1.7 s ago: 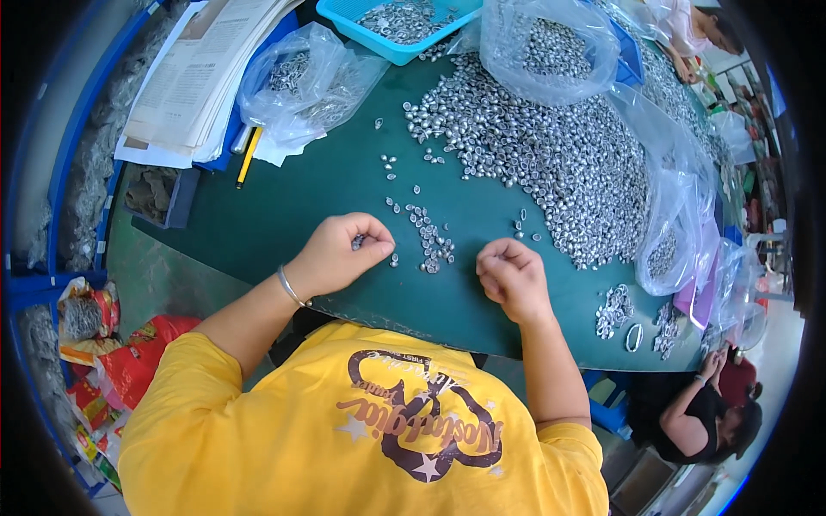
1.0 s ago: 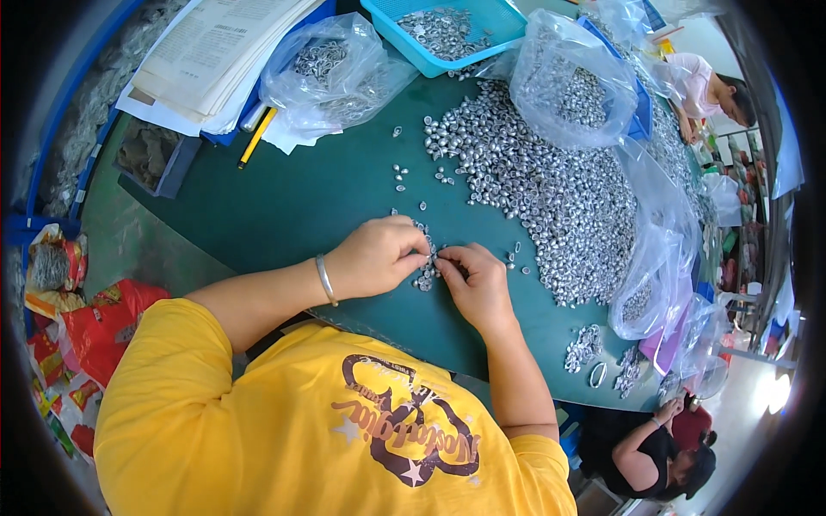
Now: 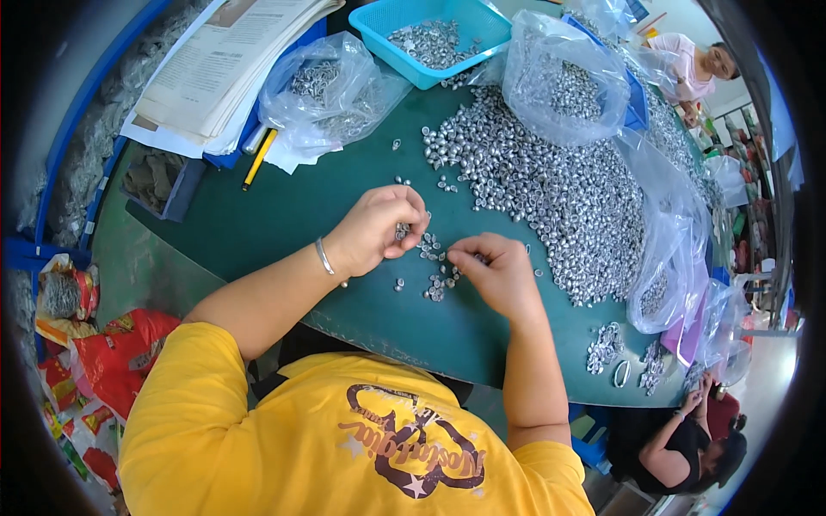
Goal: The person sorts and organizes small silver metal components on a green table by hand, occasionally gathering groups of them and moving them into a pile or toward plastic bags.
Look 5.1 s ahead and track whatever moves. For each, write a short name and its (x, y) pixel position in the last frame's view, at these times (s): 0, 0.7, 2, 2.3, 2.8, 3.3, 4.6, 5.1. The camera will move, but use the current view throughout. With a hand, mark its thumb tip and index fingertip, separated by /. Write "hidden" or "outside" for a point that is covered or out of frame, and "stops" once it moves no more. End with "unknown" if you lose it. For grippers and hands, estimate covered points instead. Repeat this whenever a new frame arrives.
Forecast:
handful of small silver metal pieces: (480, 259) hidden hidden (500, 254) (473, 256) hidden (518, 272) (509, 277)
left hand: (423, 210)/(423, 215) (429, 249)/(426, 246) (431, 239)/(432, 235) (424, 214)/(432, 215) (425, 229)/(434, 228) (423, 47)/(435, 51) (443, 277)/(446, 272) (435, 56)/(405, 71)
right hand: (455, 255)/(454, 250) (491, 242)/(484, 244) (458, 229)/(458, 226) (505, 226)/(497, 226) (455, 255)/(458, 250) (501, 231)/(500, 219) (509, 247)/(509, 253) (501, 254)/(498, 266)

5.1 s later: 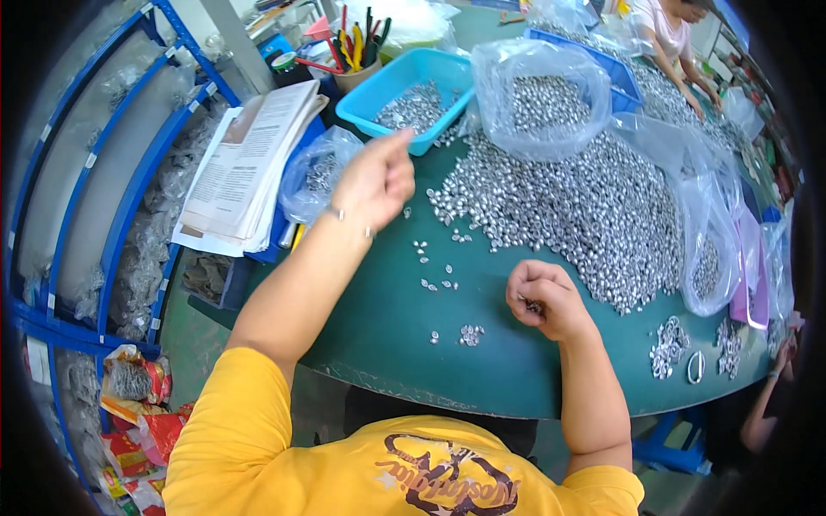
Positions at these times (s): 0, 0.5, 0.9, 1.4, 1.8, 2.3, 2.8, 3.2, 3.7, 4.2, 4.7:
handful of small silver metal shells: hidden hidden hidden (448, 307) (441, 300) (432, 291) (423, 287) hidden hidden hidden hidden
handful of small silver metal pieces: (533, 307) (510, 309) hidden hidden hidden (520, 310) (495, 323) hidden hidden hidden hidden
left hand: (405, 130)/(386, 152) (463, 306)/(464, 295) (459, 299)/(458, 291) (467, 320)/(467, 315) (463, 348)/(460, 336) (458, 311)/(454, 307) (437, 268)/(438, 267) (434, 339)/(436, 326) (448, 331)/(449, 321) (461, 334)/(461, 323) (408, 236)/(412, 245)
right hand: (520, 287)/(519, 300) (484, 321)/(489, 319) (484, 325)/(483, 318) (482, 338)/(482, 330) (487, 340)/(493, 327) (491, 323)/(495, 326) (474, 339)/(483, 328) (460, 336)/(461, 329) (472, 323)/(477, 311) (485, 317)/(492, 311) (453, 338)/(455, 331)

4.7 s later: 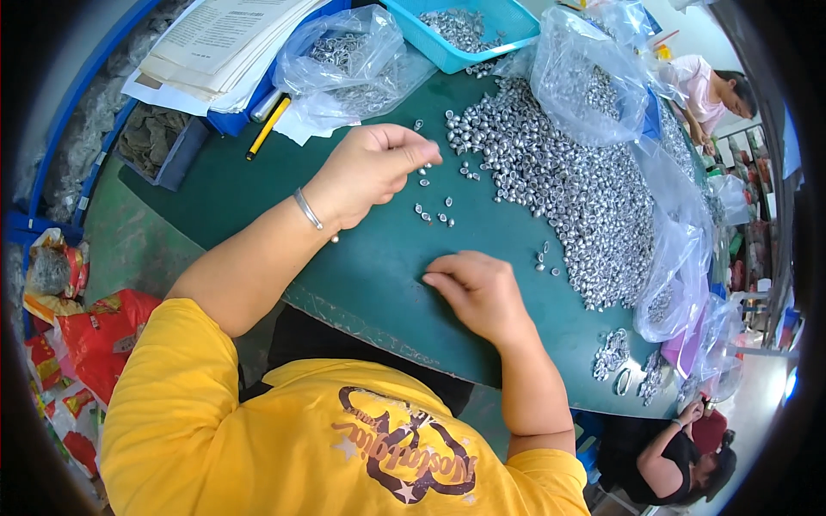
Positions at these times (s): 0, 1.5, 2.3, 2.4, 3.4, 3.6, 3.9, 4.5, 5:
handful of small silver metal pieces: hidden (514, 215) hidden hidden hidden hidden (539, 239) hidden hidden
left hand: (428, 150)/(427, 161) (431, 190)/(426, 185) (418, 168)/(419, 161) (420, 156)/(418, 155) (468, 208)/(468, 202) (466, 179)/(467, 173) (464, 206)/(471, 202) (463, 172)/(467, 165) (469, 171)/(464, 168)
right hand: (432, 280)/(436, 273) (505, 180)/(492, 188) (429, 176)/(431, 169) (430, 179)/(434, 172) (501, 220)/(498, 211) (489, 222)/(487, 215) (534, 211)/(527, 216) (517, 212)/(511, 215) (515, 211)/(507, 208)

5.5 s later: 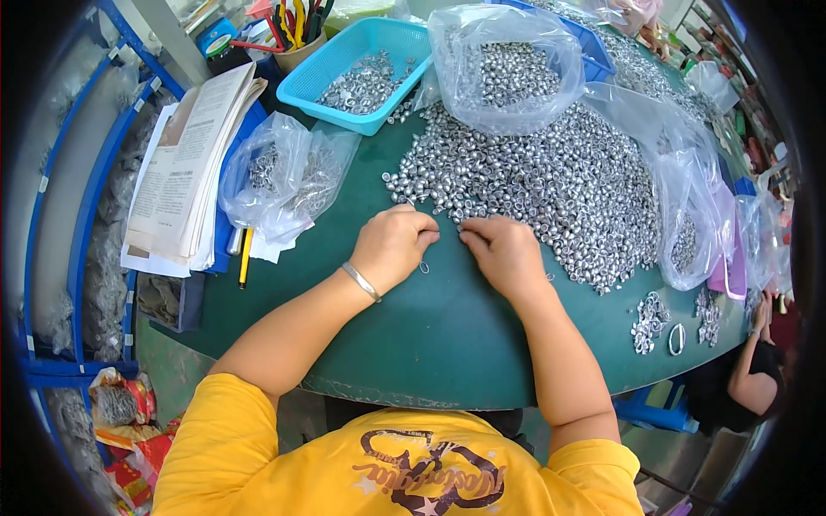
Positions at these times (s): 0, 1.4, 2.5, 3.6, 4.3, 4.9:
left hand: (434, 236)/(429, 224) (441, 204)/(439, 201) (444, 220)/(448, 212) (441, 198)/(441, 204) (444, 205)/(442, 206) (457, 208)/(456, 205)
right hand: (469, 229)/(468, 221) (448, 237)/(452, 232) (494, 231)/(490, 224) (480, 249)/(482, 240) (494, 229)/(497, 228) (489, 229)/(489, 225)

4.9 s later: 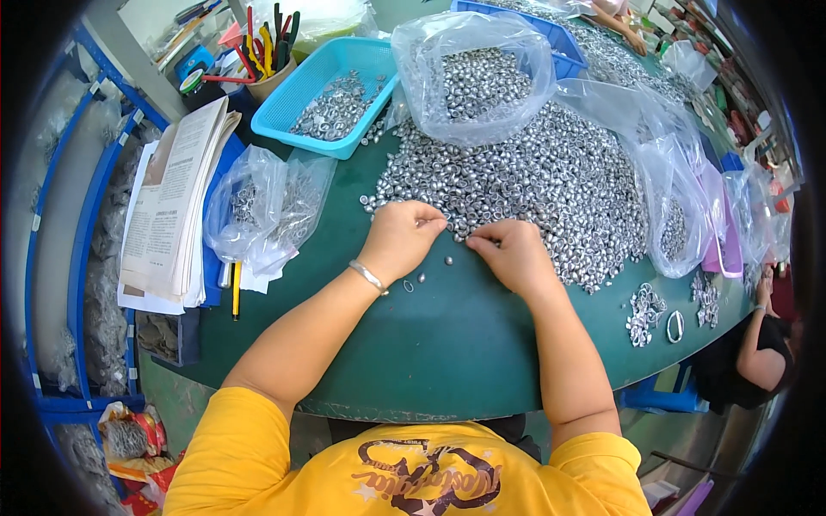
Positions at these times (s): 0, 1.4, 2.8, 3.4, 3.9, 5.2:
small oval metal ring: (408, 285) (408, 285) (408, 285) (403, 287) (430, 274) hidden
left hand: (439, 223)/(438, 219) (453, 237)/(453, 232) (411, 234)/(416, 205) (397, 285)/(405, 272) (423, 274)/(429, 259) (402, 246)/(413, 265)
right hand: (473, 240)/(473, 236) (467, 269)/(467, 265) (661, 185)/(645, 194) (594, 211)/(593, 200) (533, 244)/(532, 240) (466, 260)/(455, 218)

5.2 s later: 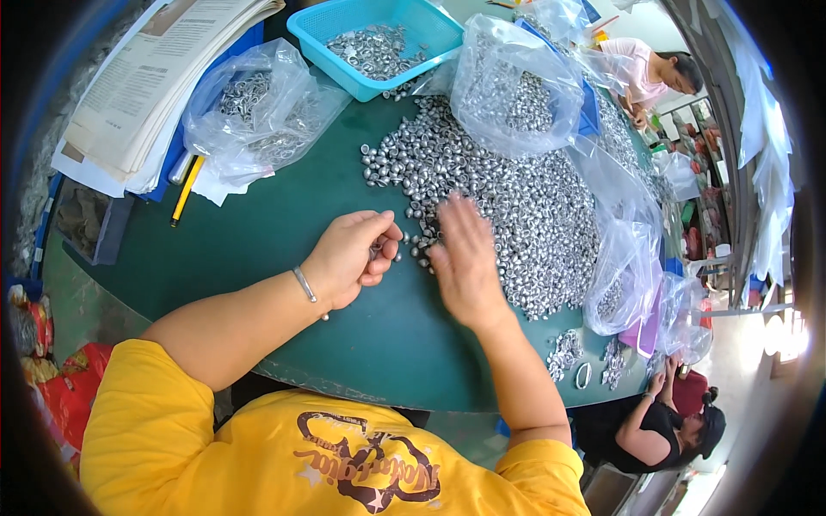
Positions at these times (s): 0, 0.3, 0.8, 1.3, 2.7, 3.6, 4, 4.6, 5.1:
bunch of oval metal rings: (376, 250) (366, 239) (349, 224) hidden hidden (397, 250) (380, 228) hidden hidden
left hand: (388, 212)/(392, 235) (375, 198)/(382, 223) (348, 178)/(358, 202) (372, 182)/(372, 198) (379, 246)/(381, 239) (399, 225)/(422, 234) (363, 167)/(413, 197) (263, 77)/(268, 59) (386, 210)/(400, 205)
right hand: (437, 250)/(446, 207) (406, 249)/(427, 199) (376, 300)/(379, 252) (469, 246)/(470, 237) (468, 225)/(468, 220) (454, 247)/(457, 232) (503, 234)/(506, 226) (491, 264)/(487, 257) (474, 255)/(470, 249)

